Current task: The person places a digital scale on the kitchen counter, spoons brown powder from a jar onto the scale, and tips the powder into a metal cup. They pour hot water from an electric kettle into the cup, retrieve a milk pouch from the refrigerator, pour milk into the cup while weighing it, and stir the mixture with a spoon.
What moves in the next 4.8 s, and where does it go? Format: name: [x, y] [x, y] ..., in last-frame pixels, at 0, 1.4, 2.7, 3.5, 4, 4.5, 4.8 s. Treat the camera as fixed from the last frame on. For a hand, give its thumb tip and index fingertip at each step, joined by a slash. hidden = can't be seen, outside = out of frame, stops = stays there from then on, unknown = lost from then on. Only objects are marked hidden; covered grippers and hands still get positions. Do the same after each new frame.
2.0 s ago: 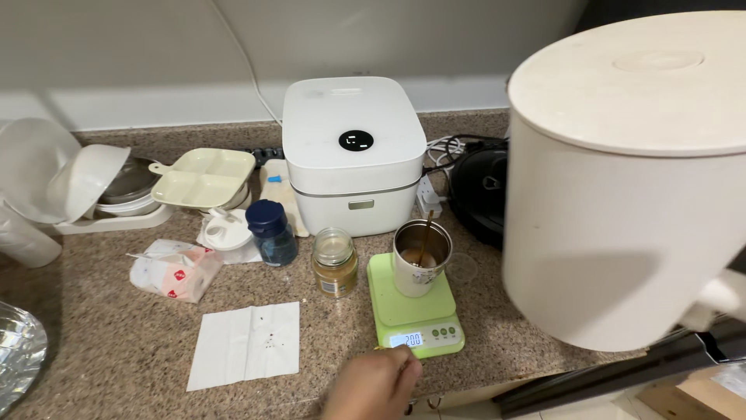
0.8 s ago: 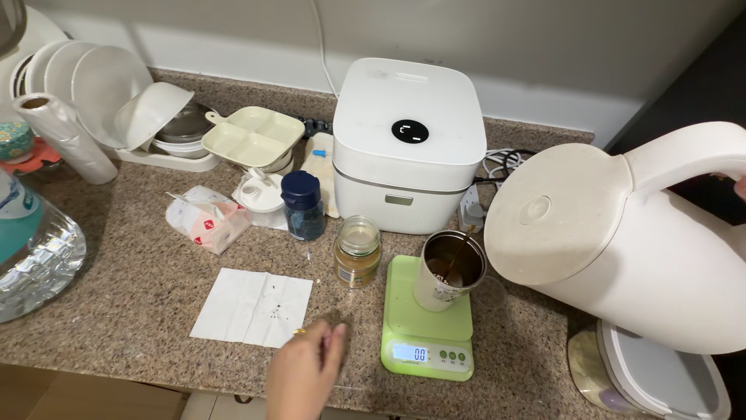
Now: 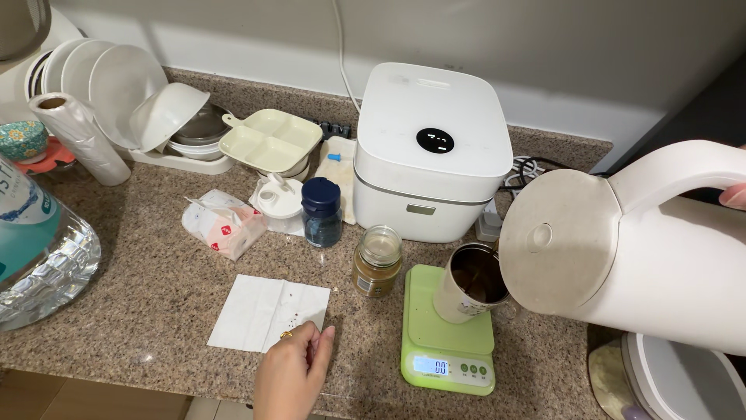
white electric kettle: hidden [639, 247] [636, 248] [640, 250] [632, 250] [623, 251] [544, 281]
left hand: [330, 331]/[313, 352] [335, 332]/[318, 353] [335, 332]/[317, 352] [337, 330]/[318, 349] [337, 333]/[317, 353] [359, 276]/[345, 289] [336, 224]/[321, 237]

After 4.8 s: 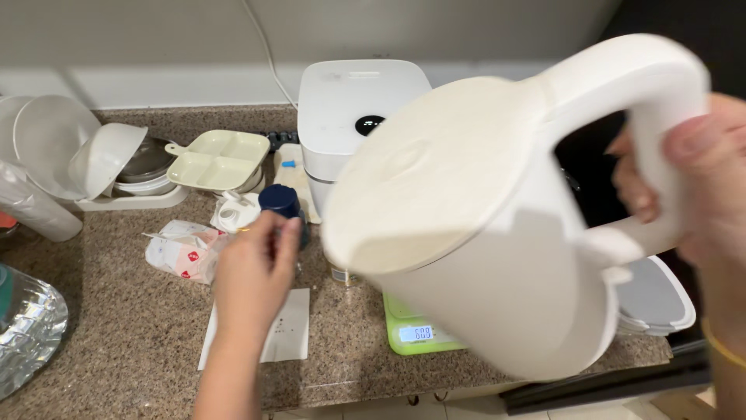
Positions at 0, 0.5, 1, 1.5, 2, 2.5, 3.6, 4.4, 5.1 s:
white electric kettle: [484, 228] [221, 279] [86, 300] [89, 286] [112, 290] stops
long thin spoon: [433, 227] [433, 227] [433, 227] [433, 227] [433, 227] [442, 238] [445, 240] [446, 245] [441, 255]
left hand: [295, 222]/[284, 238] [189, 324]/[199, 313] [185, 292]/[166, 289] [186, 299]/[168, 304] [411, 259]/[371, 213] [467, 276]/[408, 213] [453, 281]/[416, 221] [451, 280]/[423, 223] [454, 290]/[429, 230]
right hand: [675, 138]/[631, 164] [300, 244]/[303, 251] [216, 277]/[198, 299] [208, 285]/[205, 291] [437, 173]/[441, 170] [439, 223]/[444, 216] [444, 225]/[452, 223] [443, 232]/[450, 230] [444, 244]/[454, 239]

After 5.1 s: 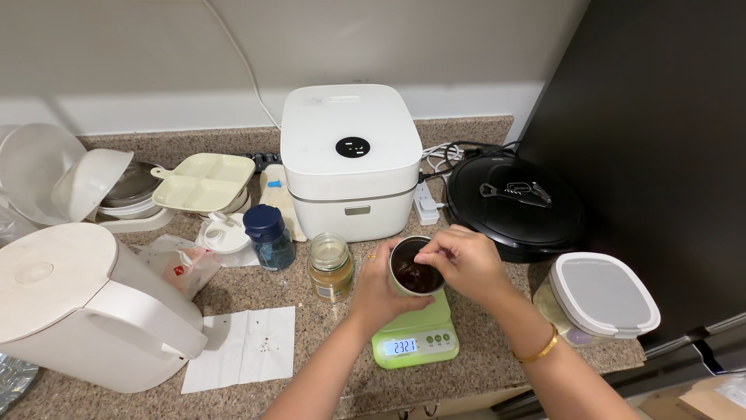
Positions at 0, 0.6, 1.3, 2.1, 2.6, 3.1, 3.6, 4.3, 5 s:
long thin spoon: [416, 268] [425, 272] [423, 268] [421, 273] [415, 276] [420, 269] [424, 243] [398, 239] [398, 239]
left hand: [431, 302]/[406, 246] [434, 304]/[408, 245] [434, 303]/[408, 244] [433, 312]/[408, 248] [434, 311]/[408, 247] [433, 305]/[406, 244] [433, 286]/[397, 228] [404, 312]/[369, 258] [378, 300]/[365, 294]
right hand: [420, 258]/[429, 253] [425, 262]/[434, 257] [432, 253]/[439, 249] [426, 265]/[437, 260] [419, 274]/[430, 269] [417, 265]/[429, 259] [432, 220]/[427, 210] [444, 333]/[454, 319] [443, 323]/[454, 313]

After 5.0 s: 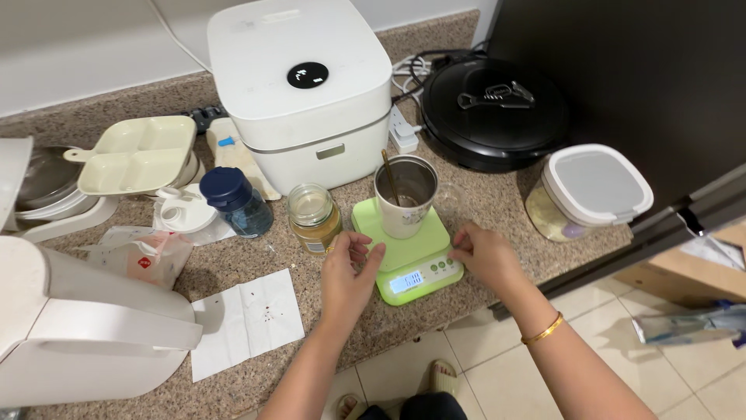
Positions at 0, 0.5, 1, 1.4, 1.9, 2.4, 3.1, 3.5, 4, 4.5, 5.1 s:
lower refrigerator door: [624, 259] [624, 259] [705, 295] outside outside outside outside [726, 240] [630, 214] stops
blue Alaska milk pouch: hidden hidden hidden [722, 258] [722, 258] outside outside outside [679, 158] [488, 140] [442, 113]
small white screw cap: hidden hidden hidden hidden [694, 251] [704, 255] outside [674, 182] [523, 142] [402, 130] [354, 124]
left hand: [384, 247]/[368, 245] [480, 271]/[464, 277] [681, 297]/[664, 293] [696, 292]/[677, 288] [687, 287]/[673, 271] [707, 277]/[690, 274] outside/[744, 252] [655, 209]/[651, 212] [530, 177]/[533, 184] [399, 146]/[390, 125] [350, 123]/[351, 121]
right hand: [451, 254]/[460, 242] [682, 239]/[649, 250] outside/[721, 265] outside outside outside outside outside [596, 262]/[544, 235] [514, 198]/[496, 189] [484, 159]/[470, 141]

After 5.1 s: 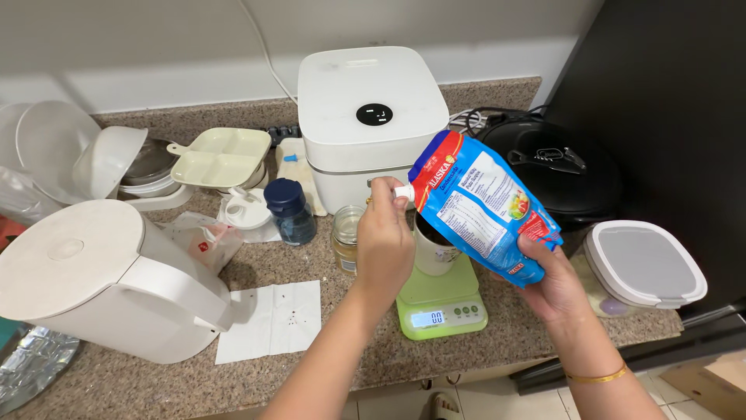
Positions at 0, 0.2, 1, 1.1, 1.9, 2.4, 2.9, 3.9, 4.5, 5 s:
blue Alaska milk pouch: [484, 210] [495, 192] [508, 184] [509, 185] [505, 189] [524, 194] [548, 162] [515, 125] [487, 128] [492, 127]
small white screw cap: [403, 194] [405, 185] [422, 184] [420, 184] [407, 201] [373, 279] hidden hidden hidden hidden
left hand: [400, 193]/[401, 190] [397, 180]/[400, 192] [426, 190]/[419, 177] [426, 188]/[419, 182] [413, 207]/[412, 188] [378, 289]/[358, 270] [399, 245]/[373, 218] [465, 191]/[462, 176] [451, 190]/[450, 177] [447, 192]/[446, 178]
right hand: [523, 240]/[512, 217] [525, 236]/[524, 202] [542, 223]/[533, 202] [544, 223]/[535, 202] [540, 226]/[521, 213] [561, 233]/[550, 211] [591, 200]/[586, 175] [547, 153]/[541, 142] [499, 179]/[483, 158] [488, 183]/[485, 165]

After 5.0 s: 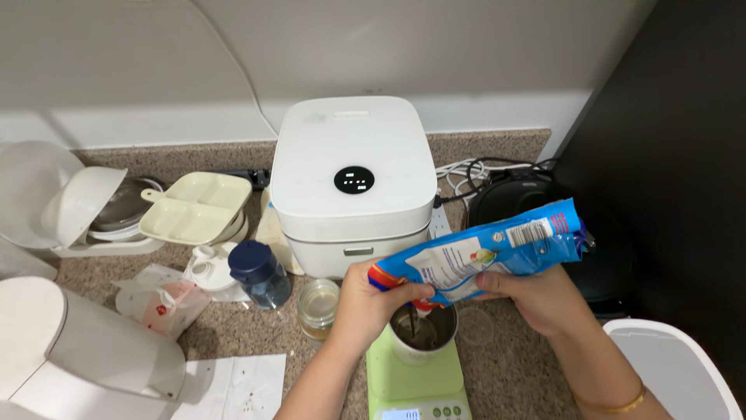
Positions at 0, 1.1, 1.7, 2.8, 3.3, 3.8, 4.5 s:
blue Alaska milk pouch: [476, 257] [494, 256] [494, 252] [496, 259] [477, 252] [480, 243] [486, 239]
left hand: [428, 292]/[428, 274] [438, 288]/[437, 269] [434, 279]/[431, 263] [423, 276]/[429, 257] [429, 280]/[428, 261] [440, 298]/[430, 244] [440, 272]/[439, 259]
right hand: [481, 276]/[479, 251] [490, 268]/[494, 240] [487, 269]/[484, 237] [478, 283]/[472, 242] [532, 233]/[522, 215] [532, 210]/[528, 199] [545, 197]/[539, 183]

